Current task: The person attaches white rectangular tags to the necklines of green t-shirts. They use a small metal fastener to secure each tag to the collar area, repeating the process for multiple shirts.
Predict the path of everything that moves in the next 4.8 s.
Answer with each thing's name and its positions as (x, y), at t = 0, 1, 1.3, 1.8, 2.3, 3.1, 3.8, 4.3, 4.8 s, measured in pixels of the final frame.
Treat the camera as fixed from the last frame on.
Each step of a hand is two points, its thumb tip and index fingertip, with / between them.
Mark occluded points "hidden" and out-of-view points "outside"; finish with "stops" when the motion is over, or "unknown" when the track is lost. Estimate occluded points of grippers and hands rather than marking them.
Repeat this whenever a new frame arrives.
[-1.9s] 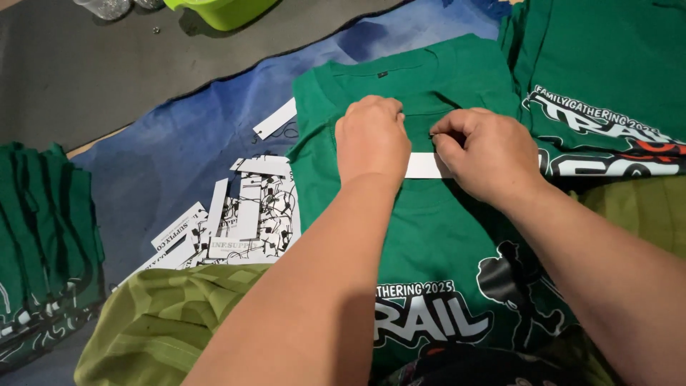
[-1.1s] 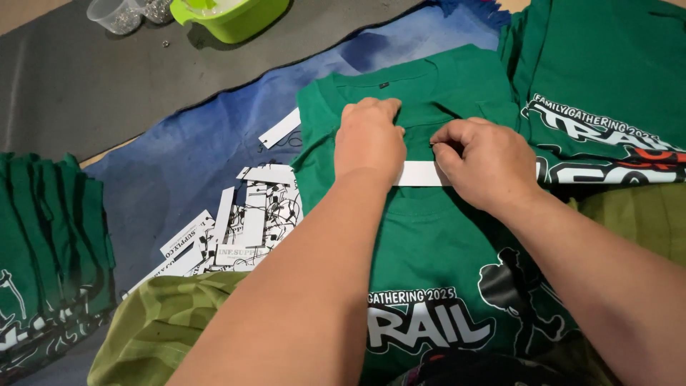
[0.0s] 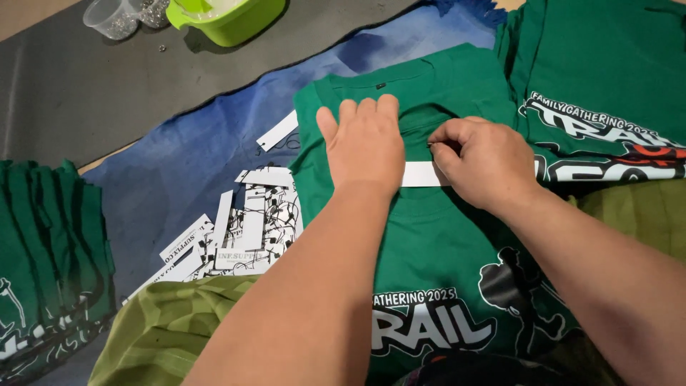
left hand: (375, 124)/(387, 124) (401, 147)/(399, 129) (400, 146)/(398, 128) (408, 142)/(397, 122) (396, 131)/(395, 120) (400, 133)/(392, 111) (409, 137)/(389, 103) (405, 123)/(387, 103) (407, 141)/(388, 103)
right hand: (444, 149)/(438, 144) (441, 149)/(438, 142) (441, 151)/(436, 144) (438, 134)/(429, 129) (427, 139)/(420, 132) (426, 132)/(415, 123) stops

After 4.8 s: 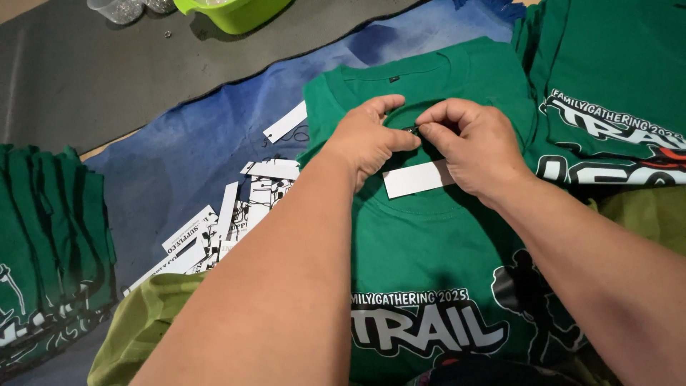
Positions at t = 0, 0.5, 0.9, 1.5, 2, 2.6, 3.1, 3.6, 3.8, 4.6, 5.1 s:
left hand: (413, 142)/(394, 102) (409, 136)/(395, 101) (410, 135)/(394, 101) (408, 123)/(400, 99) (413, 124)/(400, 101) (405, 119)/(401, 102) (403, 118)/(400, 102) (401, 122)/(400, 115) (403, 134)/(407, 133) (400, 128)/(403, 132) (403, 129)/(401, 137)
right hand: (431, 134)/(420, 128) (430, 132)/(421, 126) (432, 133)/(423, 126) (426, 137)/(413, 122) (419, 143)/(416, 109) (416, 137)/(419, 115) (422, 139)/(420, 119) (427, 134)/(423, 130) (426, 137)/(424, 134) (423, 133)/(417, 131) (424, 126)/(420, 131)

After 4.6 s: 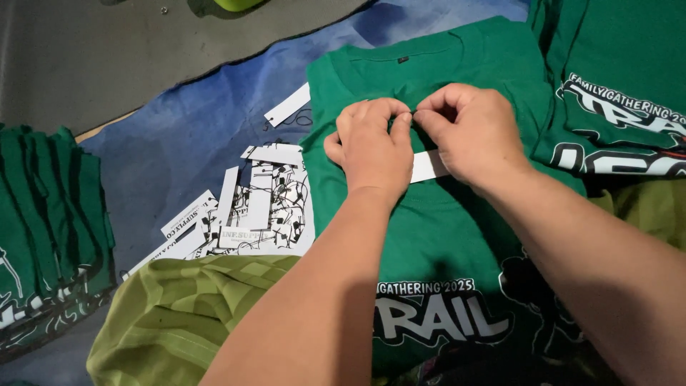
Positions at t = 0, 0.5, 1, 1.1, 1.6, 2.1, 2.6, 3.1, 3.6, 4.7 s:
green printed t-shirt: (452, 236) (452, 237) (452, 239) (452, 238) (450, 241) (428, 247) (429, 256) (428, 240) (424, 241) (445, 242)
white hang tag with pin and string: (427, 165) (424, 166) (425, 167) (424, 168) (423, 172) (431, 172) (435, 175) (428, 176) (428, 176) (446, 157)
left hand: (404, 115)/(407, 119) (407, 117)/(404, 125) (404, 114)/(408, 124) (403, 115)/(408, 124) (390, 107)/(406, 120) (331, 172)/(331, 186) (364, 179)/(365, 185) (352, 140)/(344, 122) (349, 147)/(335, 123) (390, 194)/(392, 194)
right hand: (427, 120)/(421, 118) (429, 113)/(424, 118) (419, 122)/(417, 112) (418, 123)/(418, 122) (424, 125)/(420, 123) (446, 125)/(433, 123) (446, 145)/(442, 122) (479, 115)/(470, 86) (461, 110)/(454, 81) (452, 114)/(450, 92)

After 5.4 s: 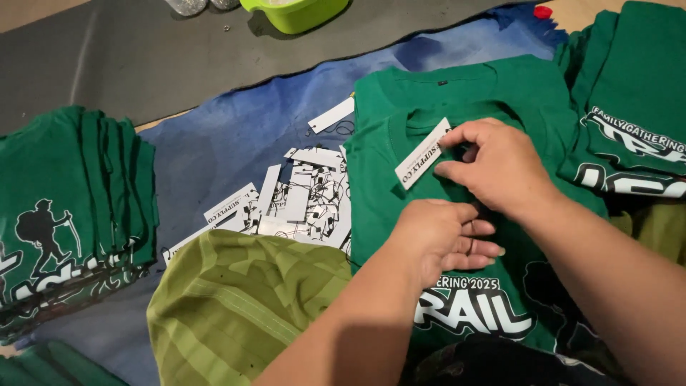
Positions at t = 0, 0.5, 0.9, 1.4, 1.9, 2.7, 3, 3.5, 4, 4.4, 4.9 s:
white hang tag with pin and string: (423, 153) (446, 144) (436, 159) (461, 176) (460, 180) (462, 160) (463, 159) (456, 156) (452, 162) stops
left hand: (472, 210)/(475, 217) (452, 171)/(441, 168) (412, 165)/(415, 182) (433, 201)/(436, 213) (438, 200)/(440, 183) (441, 208)/(437, 215) (445, 193)/(439, 196) (453, 206)/(442, 203) (453, 200)/(451, 198) (463, 209)/(454, 199) (462, 207)/(461, 200)
right hand: (444, 173)/(444, 146) (472, 166)/(480, 175) (471, 160)/(475, 169) (496, 123)/(494, 118) (469, 146)/(474, 160) (471, 139)/(479, 143) (470, 142)/(478, 139) (471, 150)/(471, 147) (474, 156)/(472, 142) (493, 130)/(488, 117) (475, 167)/(470, 159)

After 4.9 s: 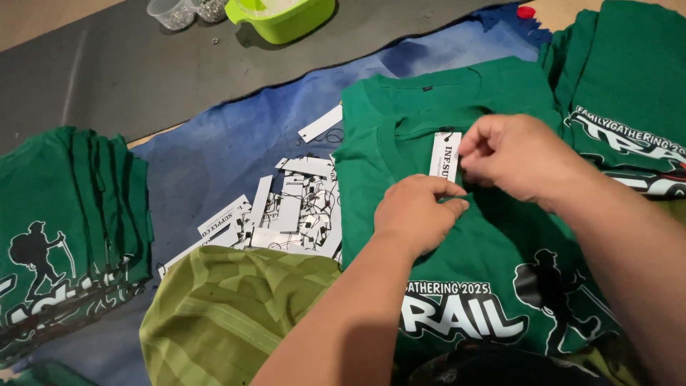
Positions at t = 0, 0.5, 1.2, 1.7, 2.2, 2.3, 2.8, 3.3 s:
green printed t-shirt: (461, 241) (461, 240) (455, 233) (458, 244) (464, 251) (463, 246) (460, 247) (460, 255)
left hand: (458, 207)/(458, 200) (450, 203)/(452, 198) (444, 197)/(443, 194) (432, 191)/(432, 176) (385, 174)/(394, 146) (370, 171)/(379, 129) (365, 168)/(374, 126) (372, 182)/(379, 173)
right hand: (471, 167)/(466, 159) (472, 204)/(462, 204) (464, 210)/(451, 197) (468, 175)/(467, 165) (490, 155)/(479, 132) (513, 146)/(492, 119) (527, 156)/(546, 97) (527, 162)/(517, 88)

